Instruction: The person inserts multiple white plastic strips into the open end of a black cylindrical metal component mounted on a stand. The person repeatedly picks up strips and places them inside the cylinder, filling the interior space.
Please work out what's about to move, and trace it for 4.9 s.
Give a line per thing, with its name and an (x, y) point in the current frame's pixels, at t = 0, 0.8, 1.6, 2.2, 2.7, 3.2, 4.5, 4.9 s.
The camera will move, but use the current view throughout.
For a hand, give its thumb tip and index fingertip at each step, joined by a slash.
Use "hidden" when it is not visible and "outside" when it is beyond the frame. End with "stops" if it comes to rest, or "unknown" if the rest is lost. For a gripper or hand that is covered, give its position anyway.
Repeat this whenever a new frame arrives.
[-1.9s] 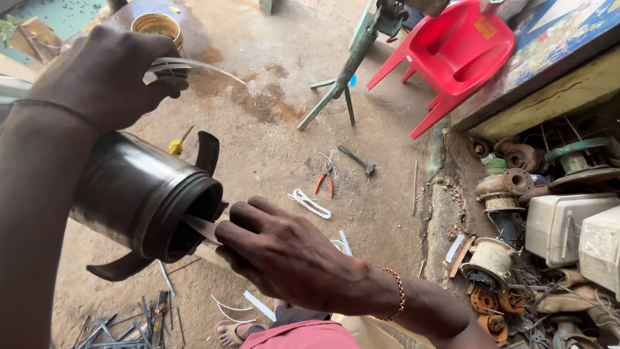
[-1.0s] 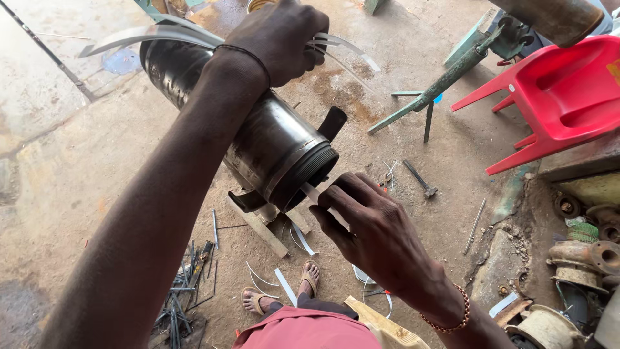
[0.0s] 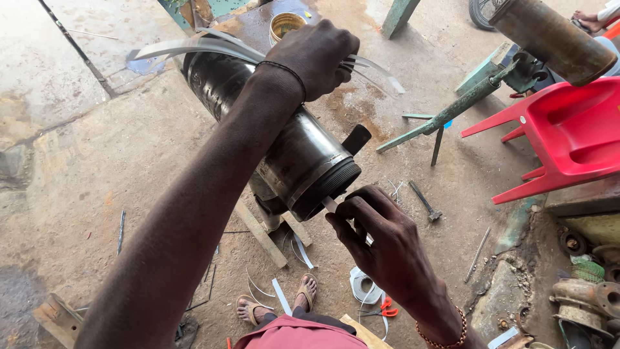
bunch of white plastic strips: (242, 51) (242, 51) (246, 53) (242, 54) (243, 53) (208, 184) (297, 294) (247, 289)
white plastic strip: (329, 204) hidden (325, 198) (321, 201) (320, 197) (313, 195) stops
left hand: (344, 77)/(345, 61) (340, 71)/(341, 58) (340, 62)/(341, 56) (337, 75)/(337, 63) (339, 76)/(338, 62) (216, 222)/(247, 235) (297, 313)/(309, 317) (252, 296)/(268, 300)
right hand: (329, 221)/(340, 216) (322, 207)/(330, 198) (334, 206)/(341, 192) (327, 210)/(336, 199) (322, 206)/(333, 196) (358, 244)/(361, 234) (319, 279)/(309, 268) (381, 265)/(374, 289)

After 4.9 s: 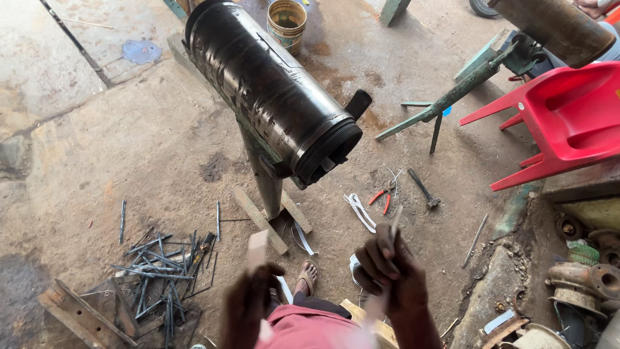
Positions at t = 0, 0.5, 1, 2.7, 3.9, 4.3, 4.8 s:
bunch of white plastic strips: (260, 267) (291, 281) (297, 289) (218, 37) (229, 12) stops
white plastic strip: (386, 267) (323, 278) (316, 277) (348, 165) hidden (335, 166) (336, 167)
left hand: (265, 273)/(280, 277) (315, 287)/(317, 259) (303, 282)/(313, 269) outside (323, 16)/(324, 1) (318, 20)/(318, 5) (319, 19)/(315, 9)
right hand: (398, 234)/(392, 258) (329, 281)/(314, 278) (318, 289)/(318, 273) (342, 186)/(328, 164) (330, 174)/(320, 148) (338, 193)/(346, 176) (338, 194)/(346, 183)

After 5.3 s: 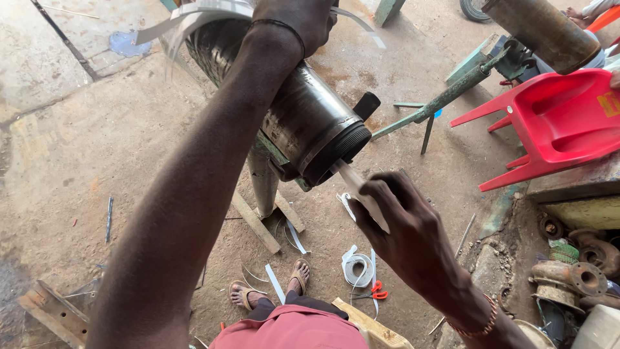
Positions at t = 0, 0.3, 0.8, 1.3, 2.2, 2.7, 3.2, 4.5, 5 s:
bunch of white plastic strips: (232, 10) (233, 11) (231, 12) (202, 20) (189, 26) (181, 30) (215, 19) hidden (174, 95)
white plastic strip: (353, 178) (352, 180) (352, 178) (340, 166) (346, 169) (350, 174) (346, 171) (340, 172) hidden
right hand: (350, 210)/(361, 198) (361, 218)/(369, 207) (353, 207)/(366, 199) (343, 190)/(354, 180) (348, 190)/(354, 180) (355, 195)/(358, 186) (357, 181)/(365, 159) (345, 173)/(358, 159) (373, 206)/(372, 197)

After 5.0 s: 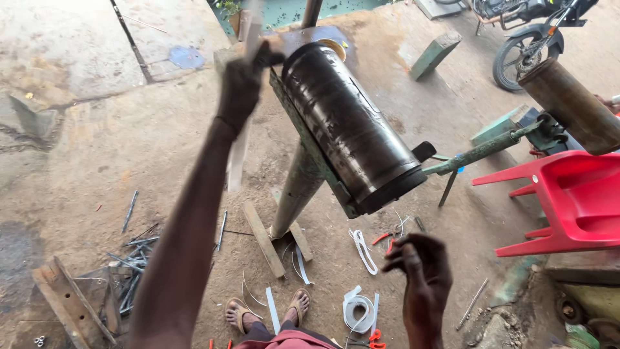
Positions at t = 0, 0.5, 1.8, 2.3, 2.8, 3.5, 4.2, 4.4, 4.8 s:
bunch of white plastic strips: (242, 111) (249, 119) (292, 260) (311, 285) (315, 290) (275, 243) (292, 249) (289, 253) (296, 266)
white plastic strip: hidden hidden hidden hidden hidden (310, 276) (326, 278) (324, 292) hidden
left hand: (265, 41)/(277, 51) (272, 55)/(283, 65) (268, 208)/(284, 208) (298, 248)/(318, 239) (296, 253)/(315, 254) (279, 234)/(295, 240) (312, 275)/(312, 268) (311, 285)/(312, 276) (314, 291)/(314, 282)
right hand: (410, 248)/(410, 238) (404, 275)/(406, 262) (323, 298)/(334, 272) (320, 288)/(321, 282) (333, 299)/(334, 299) (342, 301)/(342, 296) (346, 299)/(350, 294) (345, 307)/(350, 303) (343, 314)/(341, 302)

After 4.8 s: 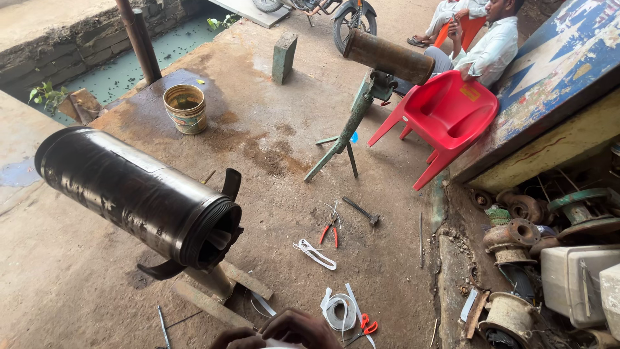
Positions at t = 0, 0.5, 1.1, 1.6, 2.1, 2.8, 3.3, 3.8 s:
bunch of white plastic strips: (223, 323) (236, 338) outside (100, 176) (127, 138) (130, 138) (123, 140) (123, 139)
white plastic strip: hidden hidden hidden (257, 236) (258, 227) (247, 225) (244, 235) (248, 234)
left hand: (257, 333)/(255, 323) (259, 341)/(257, 332) outside/(249, 335) (178, 79)/(156, 71) (208, 128)/(198, 118) (213, 126)/(202, 109) (213, 131)/(200, 118) (208, 132)/(196, 118)
right hand: (272, 344)/(269, 332) (273, 344)/(269, 343) outside (262, 258)/(243, 238) (257, 248)/(228, 229) (252, 246)/(230, 228) (257, 259)/(261, 248) (257, 258)/(264, 247)

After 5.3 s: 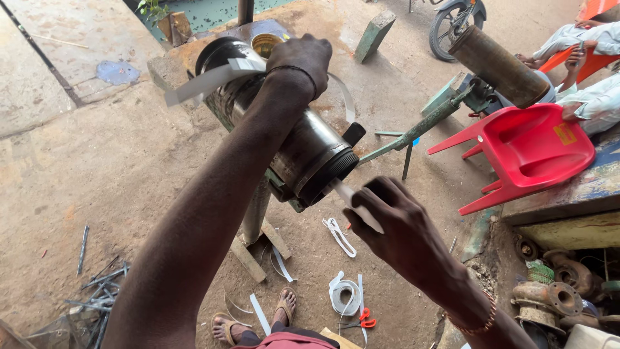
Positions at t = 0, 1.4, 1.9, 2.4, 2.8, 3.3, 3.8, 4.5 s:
white plastic strip: (349, 197) (345, 190) (341, 186) (340, 186) (341, 186) (342, 187) (340, 187) (329, 186)
left hand: (315, 80)/(312, 61) (320, 79)/(316, 59) (327, 84)/(316, 62) (326, 81)/(314, 61) (328, 81)/(316, 60) (335, 80)/(319, 59) (336, 81)/(319, 59) (342, 32)/(333, 25)
right hand: (344, 218)/(354, 210) (345, 209)/(352, 198) (343, 208)/(343, 194) (349, 192)/(350, 174) (349, 191)/(346, 176) (347, 190)/(346, 178) (342, 188)/(345, 177) (358, 201)/(355, 191)

